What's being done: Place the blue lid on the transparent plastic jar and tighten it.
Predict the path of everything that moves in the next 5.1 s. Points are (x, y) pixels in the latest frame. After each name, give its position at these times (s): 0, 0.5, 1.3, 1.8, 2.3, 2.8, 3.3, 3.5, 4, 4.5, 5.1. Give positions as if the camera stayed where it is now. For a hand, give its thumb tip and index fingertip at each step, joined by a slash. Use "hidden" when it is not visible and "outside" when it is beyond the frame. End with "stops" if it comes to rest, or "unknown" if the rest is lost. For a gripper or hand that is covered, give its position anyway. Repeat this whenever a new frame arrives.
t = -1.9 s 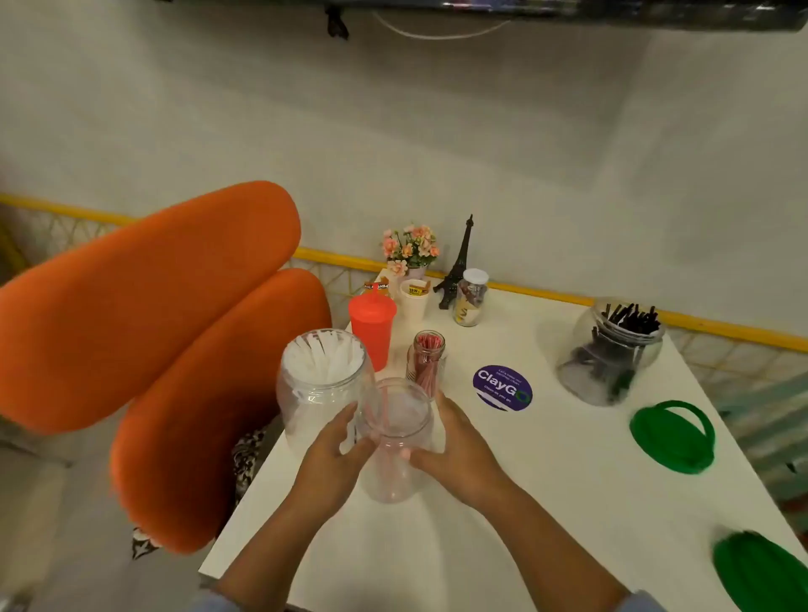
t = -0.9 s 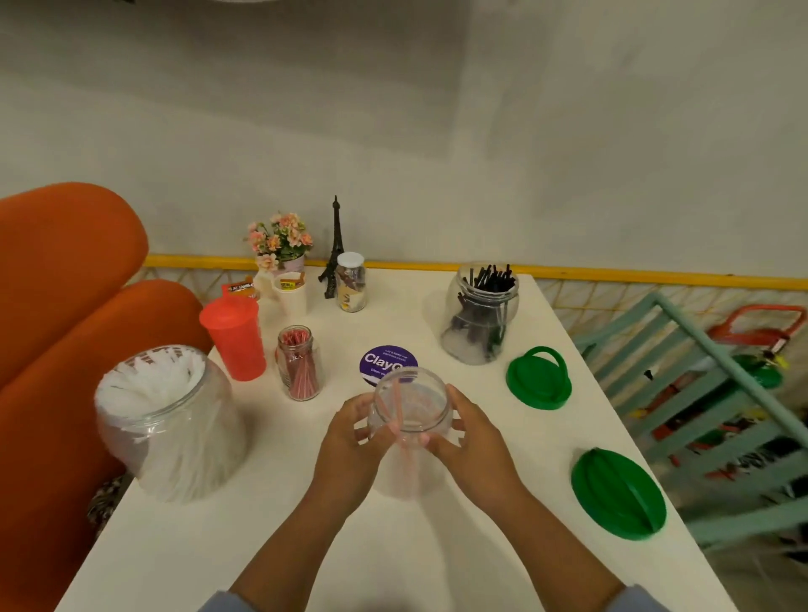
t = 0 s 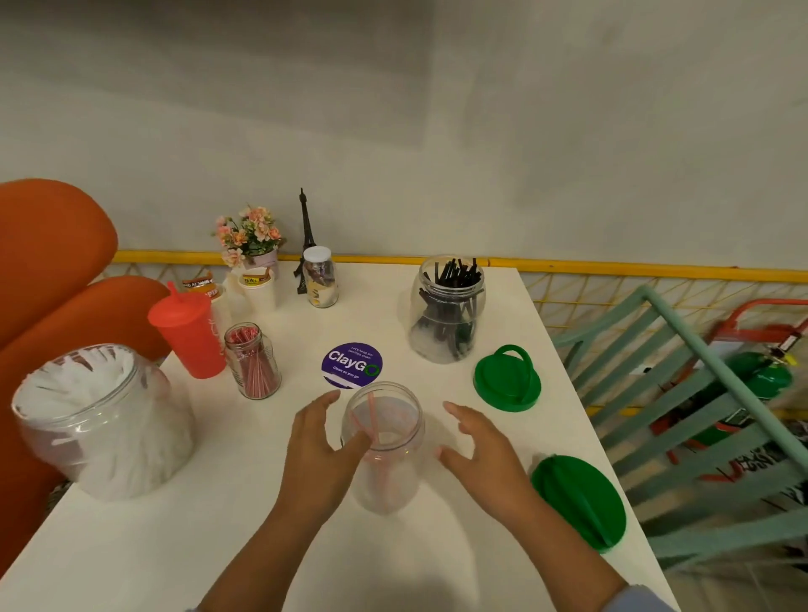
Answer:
transparent plastic jar: (385, 447) (385, 447) (385, 447) (385, 447) (385, 447) (385, 447) (385, 447) (385, 447) (382, 442) (374, 462) (379, 466)
blue lid: hidden hidden (594, 510) (594, 510) (594, 510) (582, 483) (555, 428) (506, 391) (412, 391) (368, 407) (368, 414)
green lid with handle: (581, 500) (563, 501) (575, 436) (557, 473) (510, 447) (496, 455) (483, 458) stops
left hand: (370, 423)/(337, 384) (453, 406)/(428, 352) (543, 396)/(545, 351) (538, 418)/(546, 405) (489, 434)/(491, 434) (473, 453)/(476, 451) (457, 391)/(455, 362) (419, 413)/(373, 353) (411, 461)/(374, 396) (409, 463)/(376, 399) (408, 458)/(372, 393)
right hand: (434, 447)/(441, 398) (549, 484)/(567, 448) (603, 407)/(602, 398) (570, 424)/(574, 415) (577, 483)/(585, 456) (537, 505)/(569, 455) (524, 440)/(553, 396) (479, 406)/(503, 354) (396, 410)/(421, 349) (361, 441)/(365, 366) (380, 456)/(349, 383)

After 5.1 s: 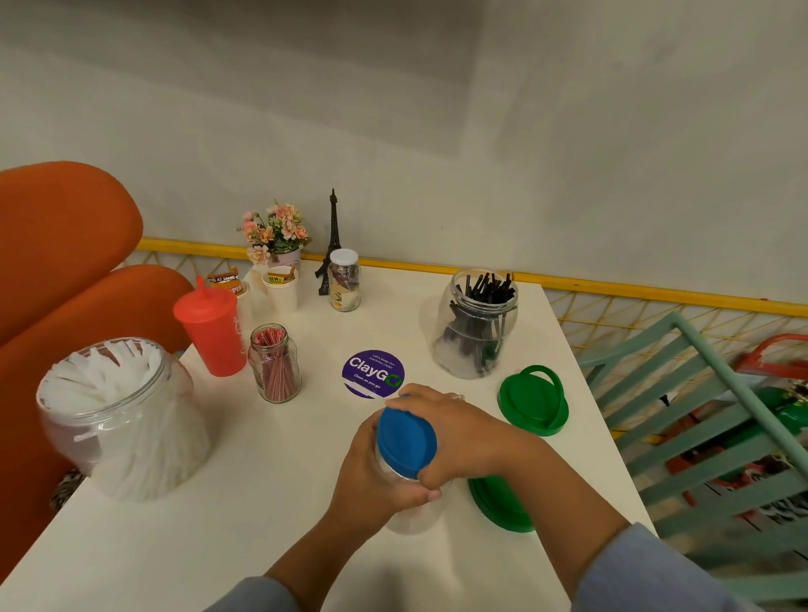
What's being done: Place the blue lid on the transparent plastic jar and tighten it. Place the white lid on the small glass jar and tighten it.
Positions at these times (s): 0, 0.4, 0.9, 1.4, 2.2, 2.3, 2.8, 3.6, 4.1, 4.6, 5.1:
transparent plastic jar: (408, 488) (412, 486) (410, 487) (408, 487) (409, 487) (409, 487) (407, 485) (404, 468) stops
green lid with handle: (533, 403) (533, 403) (533, 403) (533, 403) (533, 403) (533, 403) (533, 403) (533, 403) (533, 403) (538, 396) (609, 437)
left hand: (439, 481)/(402, 408) (438, 482)/(401, 413) (446, 492)/(408, 418) (440, 486)/(403, 415) (443, 482)/(403, 415) (442, 481)/(403, 416) (449, 493)/(407, 417) (448, 471)/(382, 397) (475, 443)/(441, 382) (520, 421)/(505, 380) (553, 415)/(547, 390)
right hand: (416, 481)/(383, 398) (412, 465)/(425, 388) (388, 462)/(410, 385) (391, 454)/(418, 387) (387, 459)/(419, 402) (387, 458)/(421, 401) (388, 464)/(427, 388) (484, 461)/(494, 412) (534, 430)/(542, 402) (552, 403)/(550, 385) (646, 438)/(644, 423)

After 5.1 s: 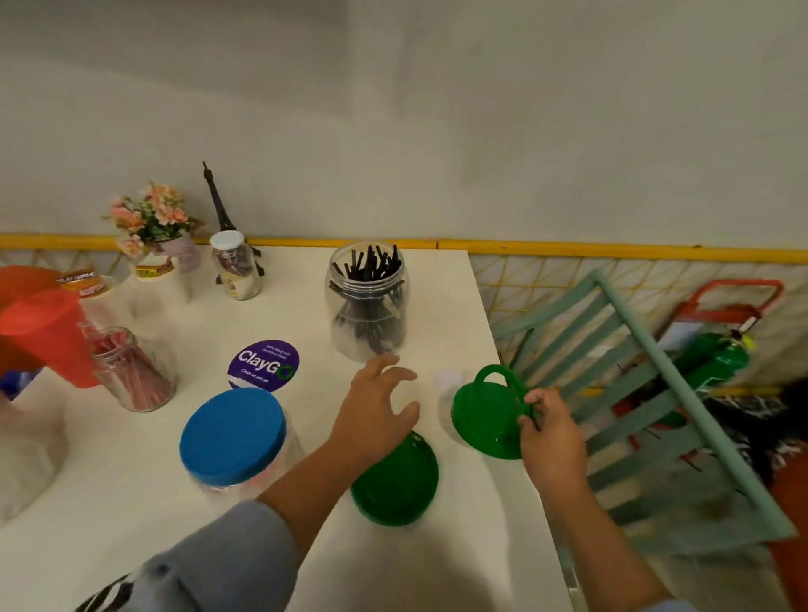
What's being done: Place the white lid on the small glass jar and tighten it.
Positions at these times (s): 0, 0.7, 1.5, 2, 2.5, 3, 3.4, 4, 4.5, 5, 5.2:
green lid with handle: (492, 416) (487, 465) stops
small white lid: (447, 384) (447, 384) (458, 392) (466, 376) (369, 353) (197, 376) (109, 367) (130, 348) (136, 368) (118, 433) (113, 464)
small glass jar of red stirrers: (133, 370) (133, 370) (133, 370) (133, 370) (133, 370) (133, 370) (133, 370) (135, 358) (155, 365) (126, 450) (113, 489)
left hand: (418, 403)/(416, 375) (436, 416)/(431, 392) (456, 403)/(466, 383) (480, 383)/(477, 364) (351, 353)/(369, 322) (146, 374)/(188, 316) (65, 366)/(140, 306) (103, 362)/(81, 339) (146, 373)/(123, 347) (115, 476)/(97, 425) (101, 516)/(101, 455)
right hand: (524, 417)/(524, 400) (509, 483)/(512, 445) (526, 493)/(532, 454) (507, 442)/(516, 407) (381, 349)/(363, 340) (141, 401)/(152, 335) (49, 380)/(59, 325) (73, 359)/(98, 312) (76, 377)/(98, 332) (39, 449)/(77, 384) (38, 485)/(57, 420)

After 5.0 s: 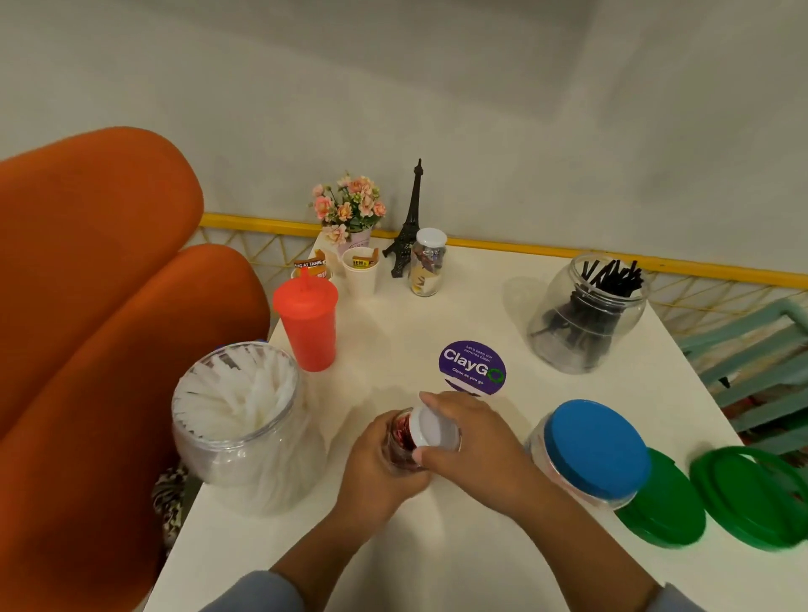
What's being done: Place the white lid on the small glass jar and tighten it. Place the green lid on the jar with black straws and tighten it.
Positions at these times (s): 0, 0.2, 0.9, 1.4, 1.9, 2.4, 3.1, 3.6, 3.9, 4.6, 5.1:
green lid with handle: (660, 500) (660, 500) (660, 500) (660, 500) (660, 500) (660, 500) (660, 500) (660, 500) (660, 500) (646, 486) (683, 467)
small white lid: (433, 429) (422, 458) (431, 497) (419, 481) (415, 477) (420, 472) (429, 454) (418, 456) stops
small glass jar of red stirrers: (404, 442) (407, 480) (423, 506) (408, 491) (408, 489) (408, 487) (413, 472) stops
left hand: (437, 471)/(418, 419) (447, 511)/(428, 450) (444, 536)/(437, 460) (439, 533)/(431, 472) (450, 514)/(423, 458) (470, 533)/(431, 464) (466, 497)/(432, 411) (582, 462)/(569, 381) (682, 455)/(660, 386) (679, 452)/(643, 398) (724, 439)/(688, 382)
right hand: (411, 442)/(416, 378) (403, 476)/(394, 412) (433, 510)/(388, 489) (398, 498)/(408, 450) (390, 495)/(411, 490) (398, 493)/(419, 433) (412, 459)/(417, 399) (614, 410)/(616, 368) (671, 469)/(682, 419) (634, 535)/(644, 439) (680, 527)/(678, 406)

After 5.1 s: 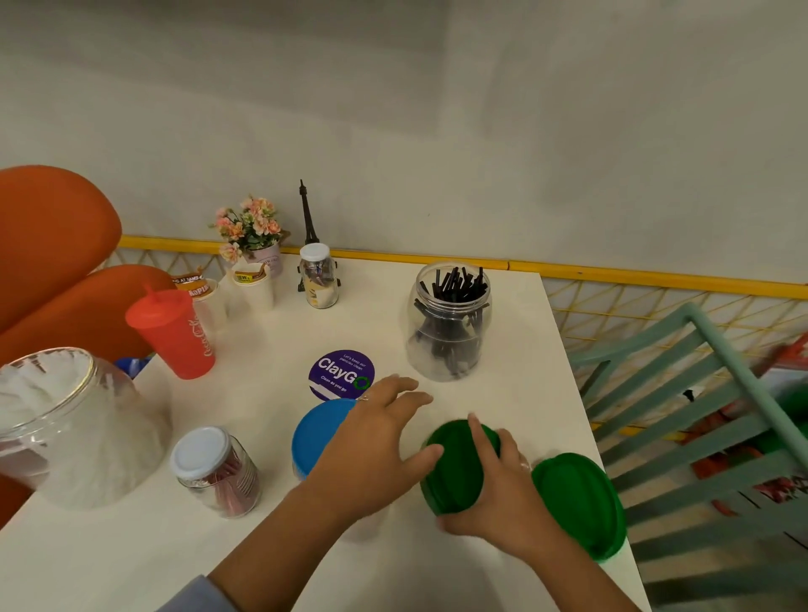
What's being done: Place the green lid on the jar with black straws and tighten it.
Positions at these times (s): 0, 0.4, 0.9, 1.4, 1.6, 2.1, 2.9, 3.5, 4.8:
green lid with handle: (460, 468) (472, 417) (499, 387) (482, 360) (465, 345) (403, 311) (402, 311) (485, 385) (498, 425)
jar with black straws: (448, 322) (448, 322) (448, 322) (448, 322) (448, 322) (451, 320) (453, 357) (474, 454) (469, 480)
left hand: (444, 434)/(436, 381) (437, 381)/(439, 363) (475, 369)/(462, 366) (499, 351)/(474, 321) (498, 344)/(460, 305) (422, 296)/(393, 269) (419, 297)/(392, 270) (522, 414)/(473, 325) (514, 476)/(510, 367)
right hand: (433, 526)/(469, 407) (454, 488)/(500, 339) (511, 448)/(550, 300) (462, 410)/(521, 280) (436, 409)/(485, 275) (443, 318)/(499, 273) (440, 363)/(469, 316) (462, 470)/(503, 389) (474, 511)/(517, 410)

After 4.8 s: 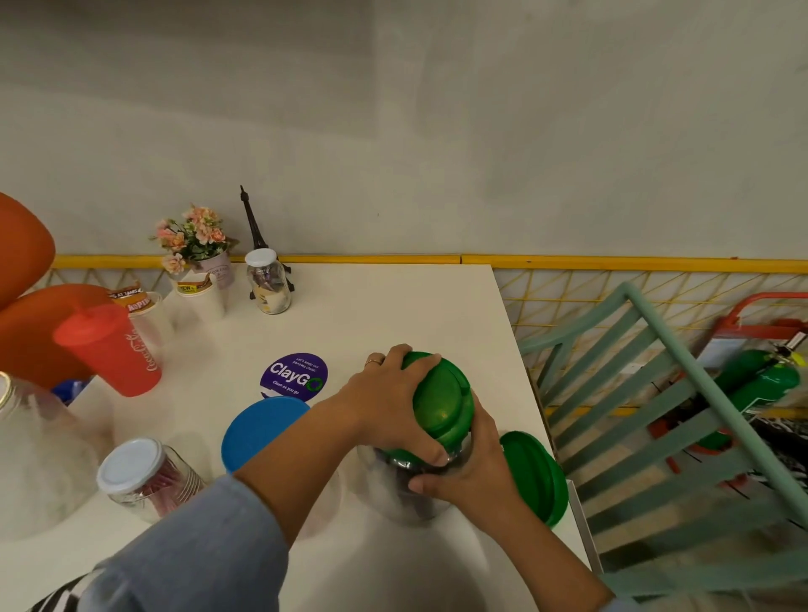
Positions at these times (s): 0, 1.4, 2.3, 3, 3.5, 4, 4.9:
left hand: (444, 455)/(441, 352) (431, 455)/(460, 361) (479, 418)/(437, 350) (460, 425)/(444, 348) (463, 424)/(435, 347) (452, 437)/(449, 347) (451, 435)/(444, 344)

